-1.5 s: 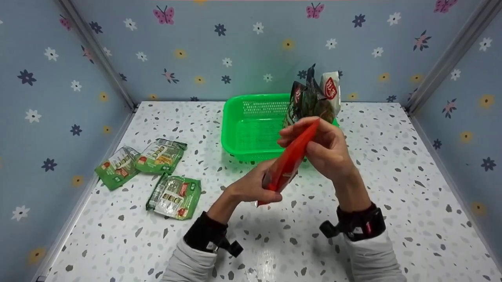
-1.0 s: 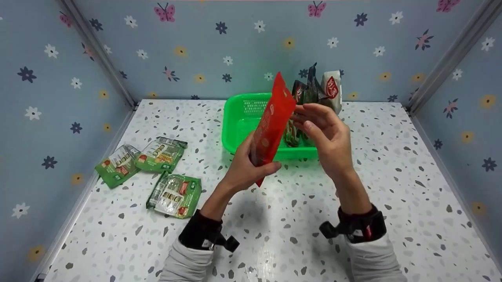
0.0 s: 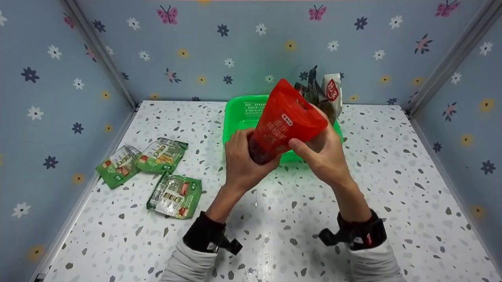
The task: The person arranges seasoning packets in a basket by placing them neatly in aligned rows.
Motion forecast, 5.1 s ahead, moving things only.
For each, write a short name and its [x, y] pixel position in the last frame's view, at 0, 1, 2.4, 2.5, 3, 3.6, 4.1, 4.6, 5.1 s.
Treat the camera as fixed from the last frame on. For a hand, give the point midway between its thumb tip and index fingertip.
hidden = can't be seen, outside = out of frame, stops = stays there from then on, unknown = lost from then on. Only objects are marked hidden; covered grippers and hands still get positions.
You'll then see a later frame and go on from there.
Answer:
red seasoning packet: [284, 123] [291, 130] [319, 116] [319, 116] [320, 115] [321, 111] [310, 105] [288, 111] [282, 111]
green plastic basket: [255, 121] [255, 121] [255, 121] [255, 121] [280, 129] [282, 131] [281, 136] [278, 138] [274, 137]
left hand: [263, 137] [268, 140] [262, 141] [261, 144] [254, 149] [256, 152] [264, 158] stops
right hand: [291, 120] [294, 125] [330, 103] [331, 103] [330, 104] [332, 102] [315, 96] [286, 99] [278, 98]

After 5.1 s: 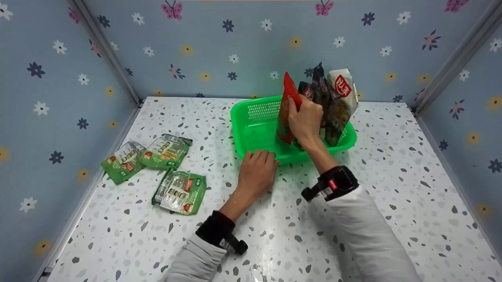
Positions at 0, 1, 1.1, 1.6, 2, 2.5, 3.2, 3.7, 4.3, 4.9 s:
right hand: [284, 95] [281, 90] [281, 90] [285, 81] [287, 77] [293, 79] [294, 111] [283, 154] stops

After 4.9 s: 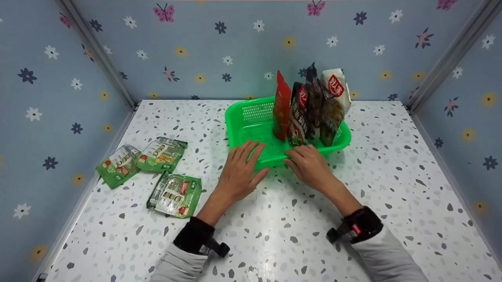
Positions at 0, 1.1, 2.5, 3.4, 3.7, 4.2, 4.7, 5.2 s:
yellow and green soup packet: [162, 155] [162, 155] [170, 156] [194, 141] [218, 144] [257, 154] [268, 161] [269, 162]
left hand: [260, 153] [160, 136] [154, 141] [180, 123] [207, 125] [253, 138] [266, 147] [267, 150]
right hand: [278, 155] [278, 155] [277, 154] [278, 155] [279, 149] [273, 138] [267, 150] [270, 157]

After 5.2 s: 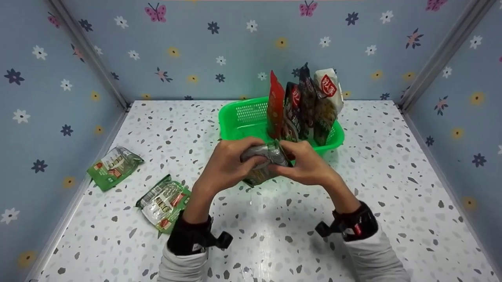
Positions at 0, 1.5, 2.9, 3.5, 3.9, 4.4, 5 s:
yellow and green soup packet: [263, 162] [279, 128] [271, 159] [272, 159] [277, 153] [290, 141] [289, 142]
left hand: [261, 151] [263, 132] [259, 157] [261, 159] [267, 146] [282, 149] [284, 151]
right hand: [264, 157] [282, 128] [276, 140] [278, 152] [286, 144] [298, 133] [297, 133]

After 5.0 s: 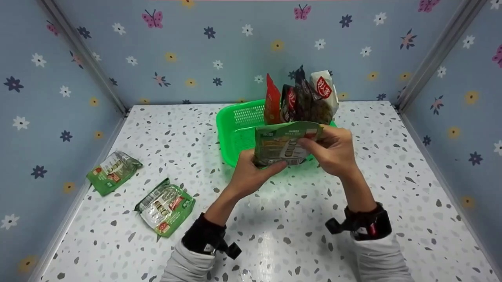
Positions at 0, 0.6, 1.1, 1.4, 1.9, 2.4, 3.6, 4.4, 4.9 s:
green plastic basket: [249, 133] [249, 133] [249, 133] [249, 133] [249, 133] [249, 133] [249, 133] [249, 133] [275, 136]
yellow and green soup packet: [285, 143] [284, 144] [263, 130] [260, 126] [264, 130] [271, 136] [276, 134] [318, 112] [320, 112]
left hand: [281, 153] [278, 151] [259, 136] [249, 129] [246, 131] [256, 136] [263, 137] [256, 146] [248, 160]
right hand: [292, 135] [292, 135] [291, 124] [282, 129] [273, 137] [271, 137] [279, 138] [322, 115] [324, 114]

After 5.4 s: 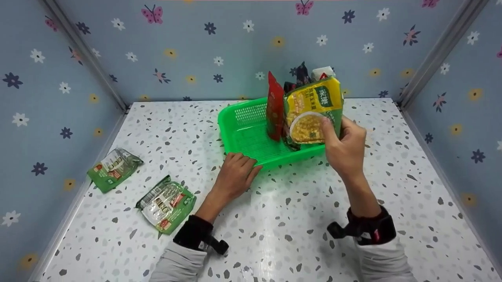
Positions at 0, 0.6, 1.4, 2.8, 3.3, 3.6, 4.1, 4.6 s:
yellow and green soup packet: [313, 112] [285, 124] [276, 135] stops
right hand: [316, 114] [285, 122] [277, 134] [279, 134] [280, 133] [278, 134] [275, 125] [282, 129]

